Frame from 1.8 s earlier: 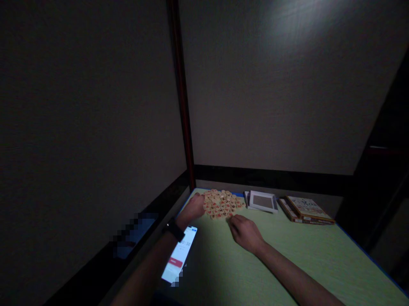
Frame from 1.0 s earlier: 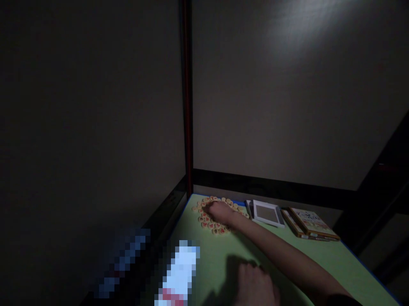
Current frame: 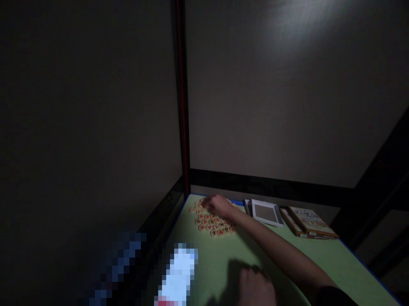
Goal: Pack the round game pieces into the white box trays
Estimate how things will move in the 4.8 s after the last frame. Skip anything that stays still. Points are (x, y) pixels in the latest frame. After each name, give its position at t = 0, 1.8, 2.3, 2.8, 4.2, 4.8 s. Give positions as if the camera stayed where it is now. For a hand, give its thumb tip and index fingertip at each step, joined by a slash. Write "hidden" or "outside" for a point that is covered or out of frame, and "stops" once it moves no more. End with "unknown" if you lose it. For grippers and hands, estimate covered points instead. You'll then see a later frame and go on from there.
right hand: (210, 209)/(207, 212) (211, 206)/(207, 209) (213, 208)/(208, 211) (216, 210)/(214, 214) (229, 204)/(226, 206) (230, 209)/(227, 209)

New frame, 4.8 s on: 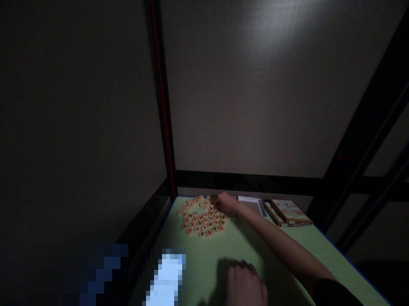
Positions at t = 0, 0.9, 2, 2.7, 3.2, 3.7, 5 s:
left hand: (259, 285)/(251, 273) (257, 285)/(250, 270) (257, 285)/(250, 271) (257, 285)/(250, 270) (251, 253)/(247, 253) (203, 197)/(205, 196) unknown
right hand: (218, 208)/(215, 209) (223, 208)/(219, 209) (224, 207)/(219, 206) (229, 206)/(222, 207) (228, 204)/(222, 206) (214, 201)/(209, 199) (224, 204)/(219, 207)

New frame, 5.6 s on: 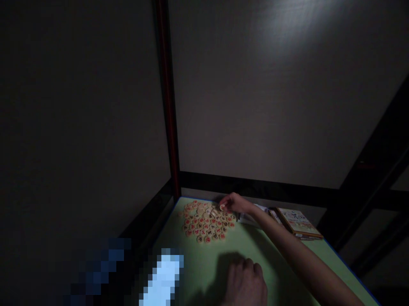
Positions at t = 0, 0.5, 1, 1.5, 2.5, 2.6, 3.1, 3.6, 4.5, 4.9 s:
round wooden game piece: (222, 207) (232, 233) (232, 233) (232, 233) hidden hidden hidden hidden hidden hidden
round wooden game piece: hidden hidden hidden hidden (238, 238) (236, 240) (216, 251) (212, 248) hidden hidden
round wooden game piece: hidden hidden hidden hidden (246, 240) (246, 240) (240, 250) (238, 254) (215, 246) (214, 245)
left hand: (258, 283)/(257, 273) (251, 283)/(249, 272) (252, 285)/(250, 270) (252, 284)/(251, 270) (244, 242)/(237, 236) (240, 243)/(235, 237) (217, 254)/(218, 252) (212, 252)/(210, 248) (190, 239)/(194, 240) (192, 242)/(196, 246)
right hand: (226, 211)/(220, 209) (235, 238)/(231, 236) unknown

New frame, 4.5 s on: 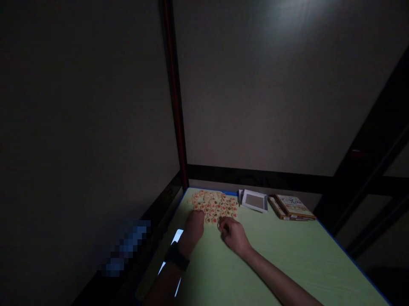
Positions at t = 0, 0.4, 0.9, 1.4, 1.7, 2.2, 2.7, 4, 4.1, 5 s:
round wooden game piece: hidden hidden hidden (227, 209) (231, 228) (227, 225) stops
left hand: (199, 220)/(202, 221) (201, 220)/(204, 225) (229, 255)/(229, 256) (228, 244)/(230, 246) (230, 249)/(231, 252) (230, 244)/(231, 237) (232, 243)/(231, 229) stops
right hand: (225, 231)/(222, 230) (218, 211)/(216, 211) (211, 204)/(208, 202) (228, 215)/(225, 209) (232, 232)/(229, 227) (221, 206)/(218, 210) (212, 203)/(209, 203) (214, 204)/(210, 205) (214, 204)/(209, 206) (208, 198)/(203, 199)

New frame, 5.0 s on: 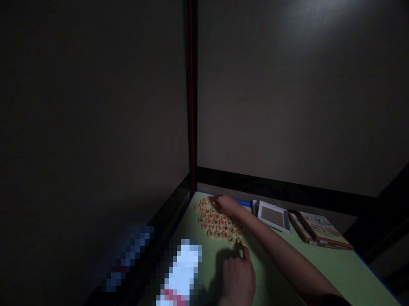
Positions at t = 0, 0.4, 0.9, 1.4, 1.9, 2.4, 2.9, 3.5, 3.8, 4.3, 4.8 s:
left hand: (246, 264)/(243, 245) (245, 266)/(244, 251) (242, 268)/(243, 265) (239, 275)/(238, 275) (244, 281)/(242, 279) (246, 278)/(246, 276) (252, 276)/(253, 268) (252, 278)/(254, 271) (252, 279)/(254, 271) (250, 281)/(254, 271) (252, 280)/(255, 274)
right hand: (217, 206)/(212, 206) (205, 210)/(196, 211) (198, 207)/(193, 208) (195, 206)/(192, 209) (203, 212)/(199, 218) (216, 200)/(211, 203) (208, 204)/(200, 204) (211, 206)/(206, 207) (213, 206)/(208, 210) (210, 199)/(204, 198) (213, 198)/(209, 199)

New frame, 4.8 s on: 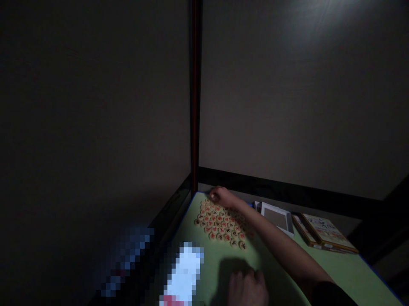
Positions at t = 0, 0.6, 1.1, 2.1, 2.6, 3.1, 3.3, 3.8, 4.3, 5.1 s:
round wooden game piece: (215, 197) (218, 212) (197, 231) stops
right hand: (215, 199)/(211, 200) (215, 220)/(219, 216) (200, 236)/(197, 239) (233, 212)/(229, 215) (232, 206)/(227, 207) (227, 206)/(223, 206) (231, 207)/(225, 205) (233, 208)/(227, 210) (233, 208)/(232, 207) (233, 208)/(232, 207)

